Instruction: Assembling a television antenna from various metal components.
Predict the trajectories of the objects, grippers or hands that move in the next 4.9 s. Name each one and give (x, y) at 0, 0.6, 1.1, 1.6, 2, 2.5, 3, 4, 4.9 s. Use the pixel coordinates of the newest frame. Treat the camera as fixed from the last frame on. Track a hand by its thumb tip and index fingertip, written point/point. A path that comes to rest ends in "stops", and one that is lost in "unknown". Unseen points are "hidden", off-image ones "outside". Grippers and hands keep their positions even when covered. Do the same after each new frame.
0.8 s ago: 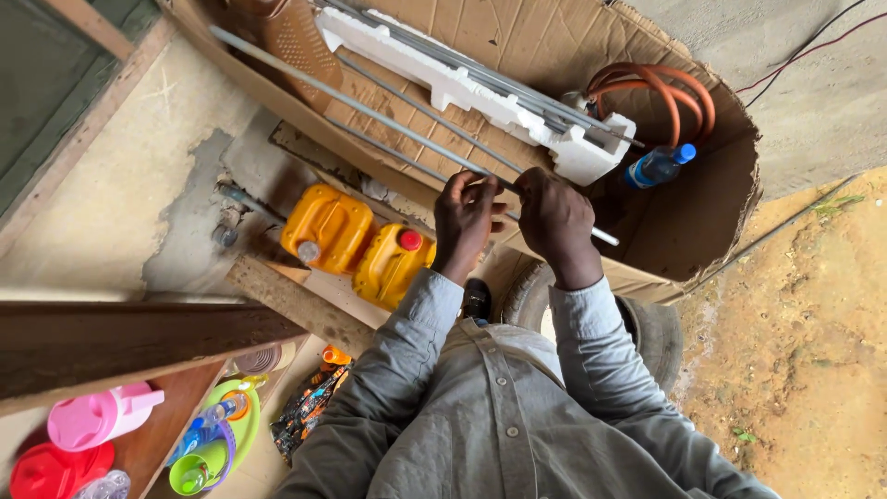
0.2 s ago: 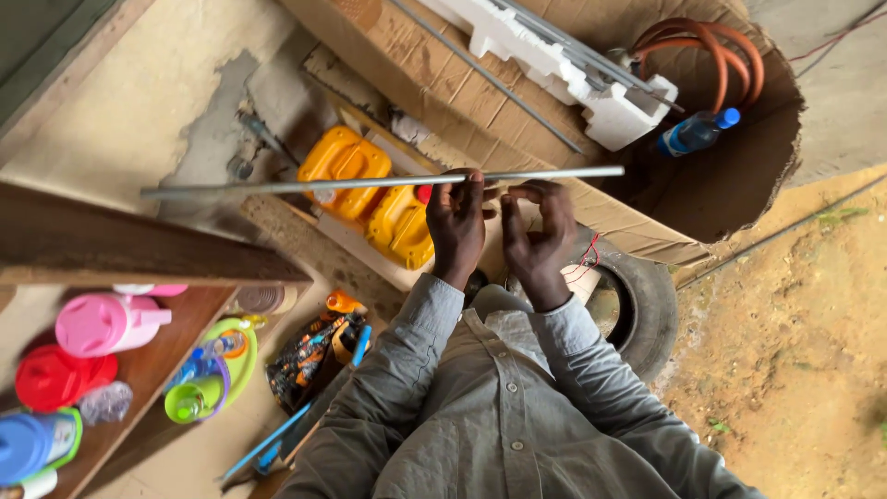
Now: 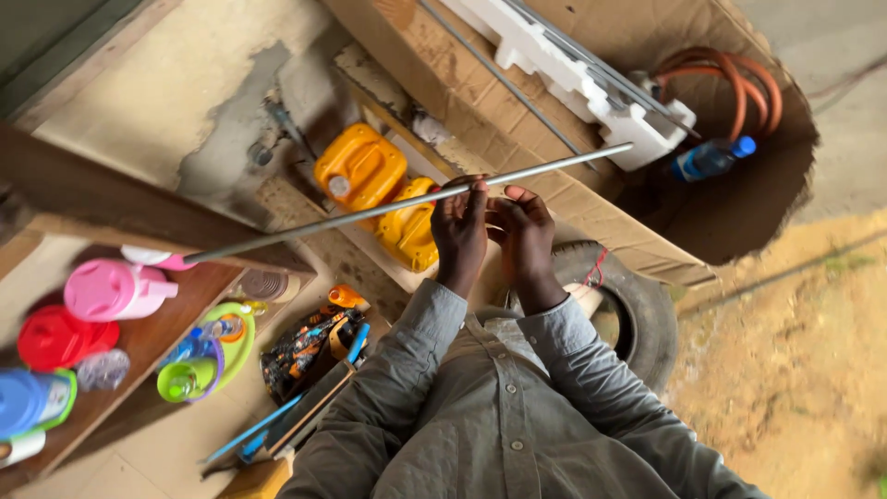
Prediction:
long grey metal rod: (413, 201) (413, 260) (402, 334) (331, 494) outside outside outside outside outside
left hand: (481, 188)/(478, 180) (467, 241)/(460, 228) (408, 326)/(408, 312) outside/(329, 481) outside outside outside outside outside
right hand: (508, 203)/(510, 193) (499, 227)/(488, 219) (454, 288)/(447, 285) (349, 441)/(340, 433) outside outside outside outside outside

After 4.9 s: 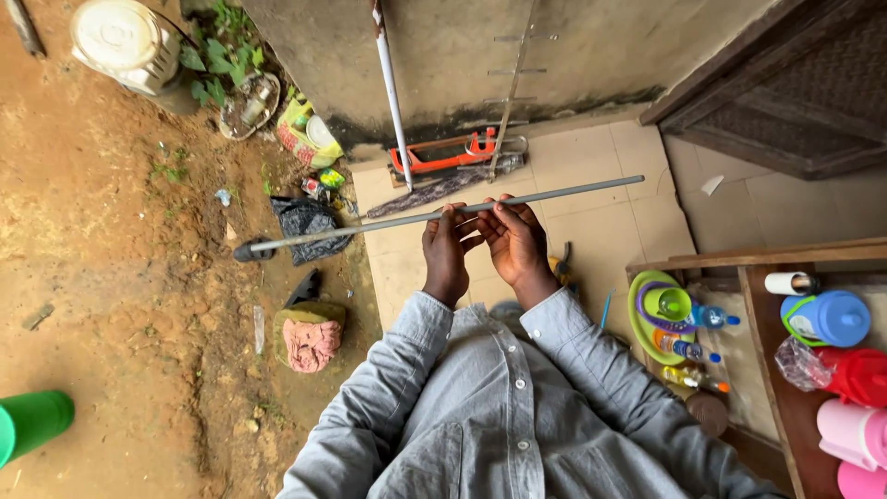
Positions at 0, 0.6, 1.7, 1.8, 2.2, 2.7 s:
long grey metal rod: (448, 213) (464, 174) (469, 143) (466, 145) (456, 164) (455, 192)
left hand: (446, 208)/(461, 206) (440, 170)/(448, 169) (469, 134)/(468, 138) (466, 138)/(464, 141) (458, 157)/(463, 159) (457, 188)/(458, 189)
right hand: (501, 206)/(504, 197) (511, 163)/(512, 161) (499, 139)/(500, 139) (495, 141)/(497, 142) (481, 161)/(484, 161) (475, 190)/(476, 191)

